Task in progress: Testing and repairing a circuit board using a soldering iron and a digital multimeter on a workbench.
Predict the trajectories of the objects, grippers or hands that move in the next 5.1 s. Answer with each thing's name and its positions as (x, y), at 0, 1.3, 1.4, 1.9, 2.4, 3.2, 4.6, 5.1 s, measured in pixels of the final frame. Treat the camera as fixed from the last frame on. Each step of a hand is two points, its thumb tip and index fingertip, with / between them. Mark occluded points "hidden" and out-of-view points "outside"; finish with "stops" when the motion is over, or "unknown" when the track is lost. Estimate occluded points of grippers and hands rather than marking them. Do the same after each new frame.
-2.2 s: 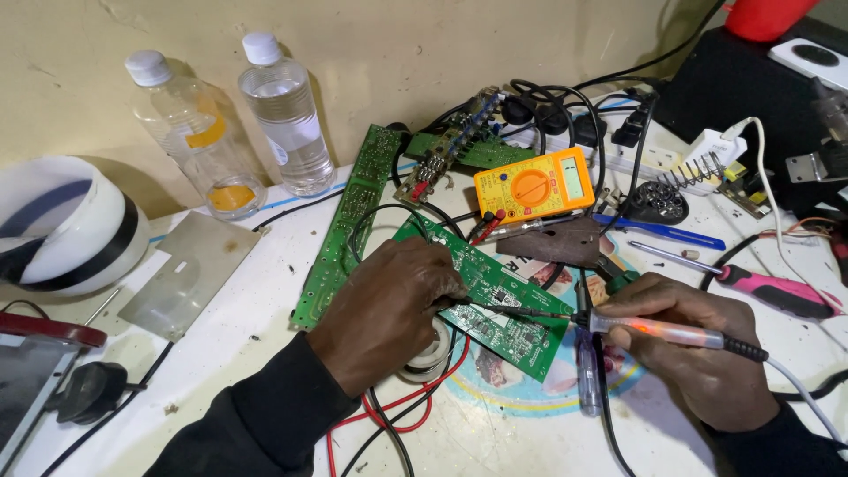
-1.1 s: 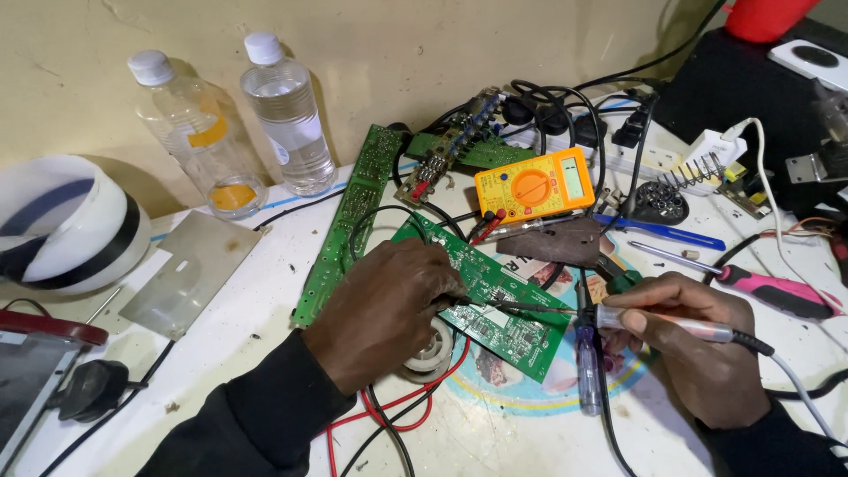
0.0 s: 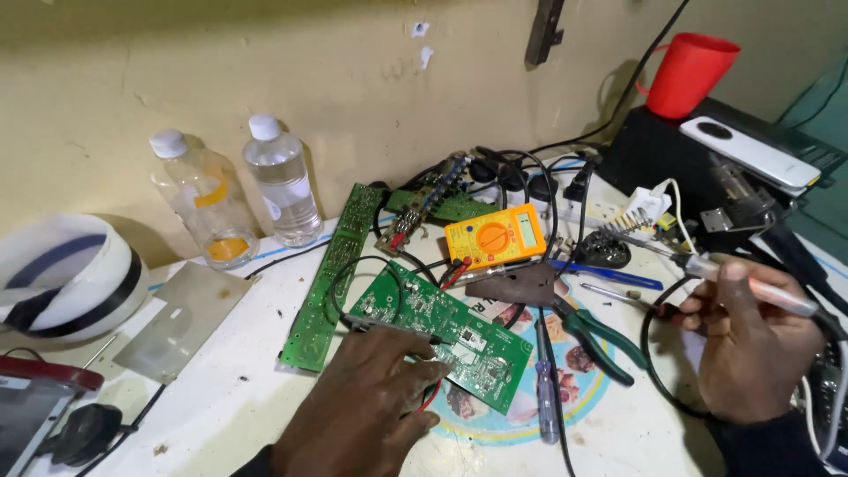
soldering iron with clear handle: (716, 272) (738, 208) (726, 206) (725, 228) (699, 224) stops
wide green circuit board with white label: (441, 334) (441, 334) (441, 334) (441, 334) (441, 334) (422, 324) (209, 160) (224, 162)
grey multimeter probe with black lead: (398, 330) (398, 330) (398, 330) (398, 330) (398, 330) (398, 330) (86, 108) (95, 126)
grey and red multimeter probe with red lead: hidden hidden hidden (332, 353) (332, 353) (332, 353) hidden (439, 312)
left hand: (432, 421)/(444, 364) (396, 409)/(381, 409) (399, 409)/(386, 408) (417, 423)/(408, 414) (402, 423)/(423, 399) (327, 292)/(339, 276) (118, 209)/(174, 163) (164, 214)/(169, 176)
right hand: (730, 261)/(723, 266) (751, 174)/(733, 216) (737, 177)/(722, 217) (733, 221)/(706, 245) (566, 374)/(541, 366) (446, 390)/(463, 306) (267, 402)/(252, 326) (471, 307)/(447, 286)

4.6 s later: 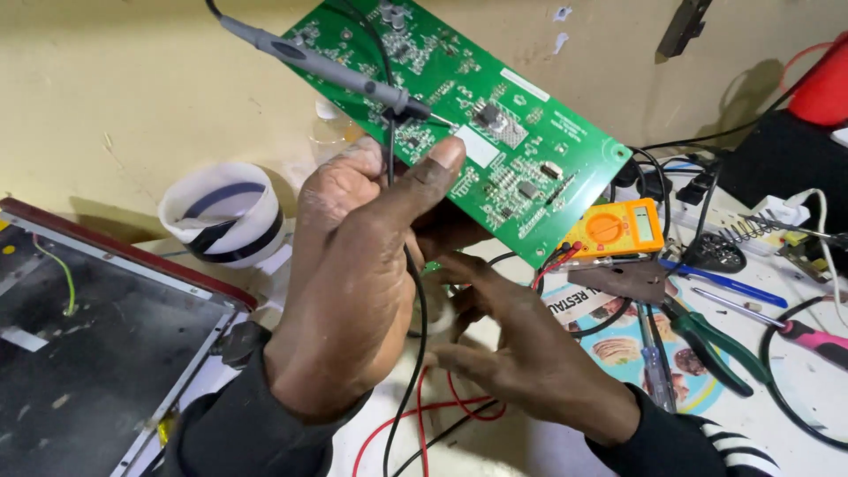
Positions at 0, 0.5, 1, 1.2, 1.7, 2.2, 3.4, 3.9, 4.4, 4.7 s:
wide green circuit board with white label: (450, 122) (437, 127) (526, 252) (523, 279) (508, 256) (523, 241) (503, 239) (501, 235) (497, 245) (488, 258)
grey multimeter probe with black lead: (331, 72) (321, 89) (461, 228) (471, 255) (454, 232) (478, 217) (455, 220) (448, 222) (444, 224) (434, 222)
grey and red multimeter probe with red lead: hidden (580, 294) (722, 300) (794, 303) (643, 354) (618, 336) (601, 322) (582, 329) (568, 339) (525, 354)
left hand: (445, 148)/(417, 122) (431, 162)/(385, 136) (526, 276)/(523, 259) (523, 300)/(516, 281) (537, 313)/(513, 258) (543, 307)/(526, 254) (528, 285)/(502, 258) (533, 280)/(512, 262) (527, 283)/(508, 255) (510, 285)/(450, 272)
right hand: (433, 348)/(421, 279) (610, 294)/(589, 270) outside (713, 267)/(744, 266) (581, 339)/(601, 339) (566, 311)/(572, 310) (564, 291)/(576, 302) (551, 312)/(558, 298) (551, 328)/(547, 315) (616, 298)/(605, 261)

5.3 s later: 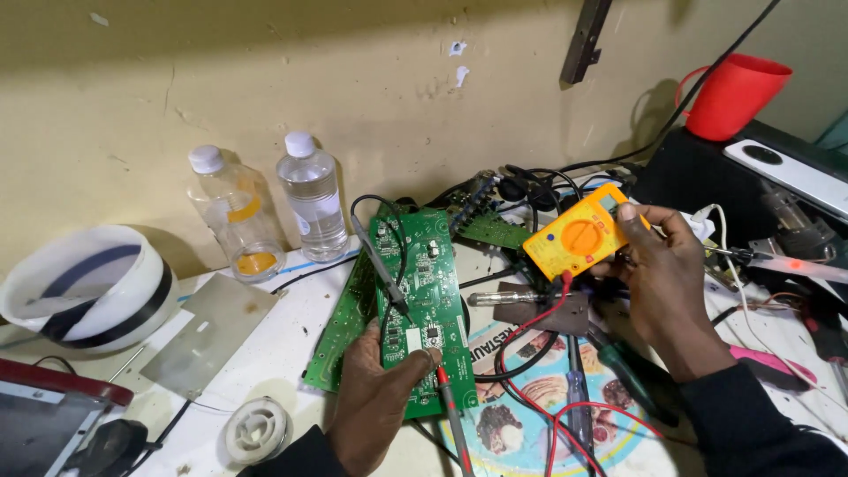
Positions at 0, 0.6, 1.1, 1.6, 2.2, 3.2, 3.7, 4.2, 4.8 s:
soldering iron with clear handle: (774, 261) (774, 261) (774, 261) (774, 261) (774, 261) (650, 330) (586, 366) (583, 368) (576, 370)
wide green circuit board with white label: (421, 313) (426, 314) (429, 311) (424, 311) (423, 297) (432, 294) (440, 297) (435, 297) (433, 298)
grey multimeter probe with black lead: (380, 268) (385, 268) (392, 268) (390, 269) (383, 260) (394, 263) (405, 260) stops
grey and red multimeter probe with red lead: (452, 417) (450, 422) (455, 419) (456, 427) (551, 344) (462, 453) stops
yellow digital multimeter: (583, 235) (528, 272) (538, 268) (538, 275) stops
left hand: (433, 349)/(371, 322) (434, 349)/(371, 325) (440, 350)/(376, 321) (437, 346)/(379, 316) (437, 352)/(379, 310) (450, 358)/(392, 283) (443, 361)/(397, 279) (442, 361)/(396, 276) (440, 358)/(405, 278)
right hand: (622, 209)/(624, 220) (530, 226)/(527, 230) (554, 231)/(554, 214) (475, 412)/(436, 392) (524, 346)/(502, 332) (819, 254)/(808, 251) (589, 364)/(580, 346) (584, 372)/(577, 346) (577, 379)/(569, 355)

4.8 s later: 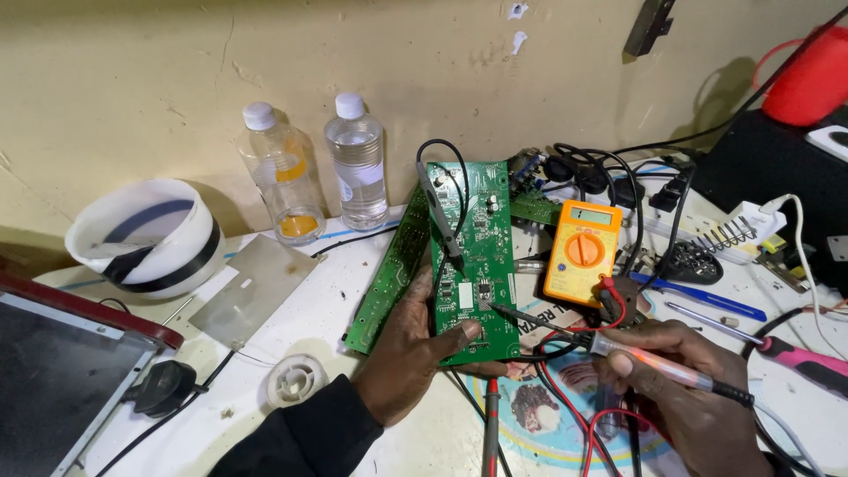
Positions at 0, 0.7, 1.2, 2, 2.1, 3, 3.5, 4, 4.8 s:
soldering iron with clear handle: (619, 350) (615, 355) (606, 359) (571, 391) (572, 386) (561, 382) (573, 383) (562, 382) (564, 370)
left hand: (478, 323)/(443, 243) (476, 317)/(428, 257) (476, 313)/(431, 253) (472, 314)/(420, 263) (472, 313)/(419, 263) (472, 310)/(419, 263) (471, 309)/(421, 261) (470, 310)/(423, 261) (471, 312)/(417, 267)
right hand: (617, 360)/(610, 336) (615, 364)/(610, 337) (603, 364)/(607, 339) (563, 402)/(566, 371) (566, 398)/(565, 366) (554, 402)/(560, 371) (568, 388)/(560, 371) (552, 391)/(556, 377) (543, 387)/(556, 364)

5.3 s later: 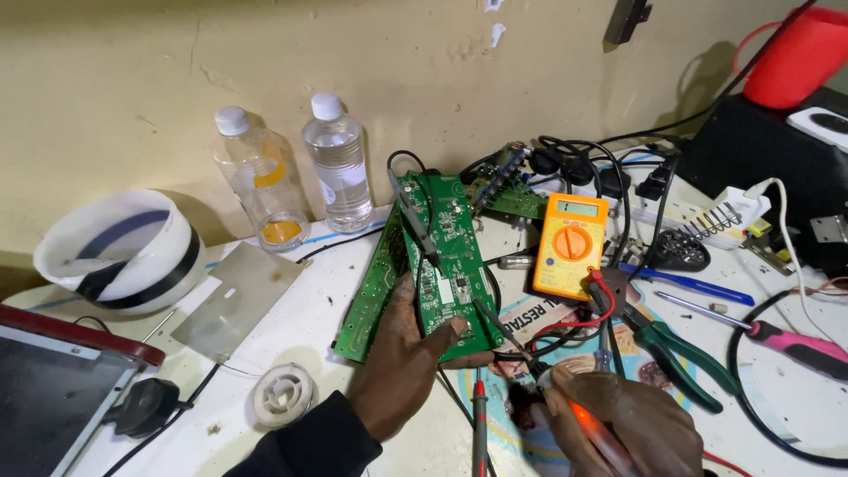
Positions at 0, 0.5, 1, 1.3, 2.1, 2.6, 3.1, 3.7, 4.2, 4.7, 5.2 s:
soldering iron with clear handle: (559, 392) (552, 397) (560, 404) (584, 395) outside outside (846, 246) (825, 240) stops
wide green circuit board with white label: (445, 268) (443, 273) (442, 270) (451, 256) (454, 260) (455, 265) (462, 266) (453, 261) (459, 264) (476, 269) (481, 271)
grey multimeter probe with black lead: (415, 224) (414, 229) (411, 228) (418, 220) (421, 220) (422, 222) (430, 221) (417, 220) (424, 222) (441, 226) (450, 231)
grey and red multimeter probe with red lead: (480, 428) (480, 428) (480, 428) (480, 428) (480, 428) (480, 428) (480, 428) (480, 428) (623, 344) (587, 345) (580, 347)
left hand: (461, 316)/(408, 275) (460, 317)/(408, 273) (458, 317)/(404, 273) (460, 318)/(409, 271) (465, 316)/(412, 274) (465, 324)/(440, 267) (470, 326)/(448, 254) (463, 313)/(452, 261) (470, 329)/(439, 255) (486, 337)/(432, 249) (487, 337)/(472, 269)
right hand: (551, 392)/(552, 384) (543, 403)/(543, 380) (556, 405)/(552, 386) (574, 392)/(574, 375) outside outside (805, 241)/(810, 256) (564, 418)/(535, 403) (563, 339)/(586, 336) (535, 324)/(549, 328) (523, 333)/(550, 337)

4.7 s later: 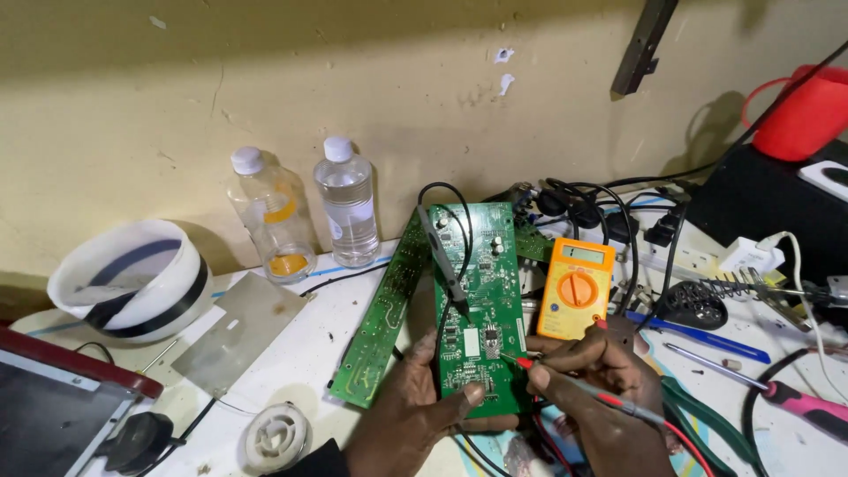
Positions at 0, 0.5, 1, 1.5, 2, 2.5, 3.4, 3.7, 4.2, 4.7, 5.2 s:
wide green circuit board with white label: (477, 309) (482, 311) (483, 311) (483, 308) (473, 299) (471, 295) (467, 287) (465, 280) (474, 281) stops
grey multimeter probe with black lead: (444, 264) (452, 268) (449, 265) (450, 265) (440, 260) (437, 260) (434, 253) (427, 245) (446, 239) (437, 240) (438, 238)
grey and red multimeter probe with red lead: (590, 391) (582, 392) (582, 403) (586, 394) (545, 439) (532, 442) (533, 432) (522, 419) (513, 416) (521, 416) (527, 414)
left hand: (483, 382)/(434, 284) (485, 381)/(474, 307) (489, 383)/(462, 306) (482, 397)/(488, 333) (471, 385)/(450, 324) (469, 384)/(443, 322) (469, 374)/(429, 319) (467, 371)/(438, 304) (458, 353)/(446, 315) (466, 361)/(461, 337) (471, 367)/(464, 344)
right hand: (536, 366)/(550, 372) (524, 375)/(551, 381) (522, 377)/(543, 379) (529, 374)/(548, 375) (501, 398)/(514, 413) (482, 405)/(498, 421) (484, 390)/(505, 411) (473, 380)/(494, 395) (470, 374)/(485, 387) (477, 380)/(488, 383) (482, 382)/(487, 382)

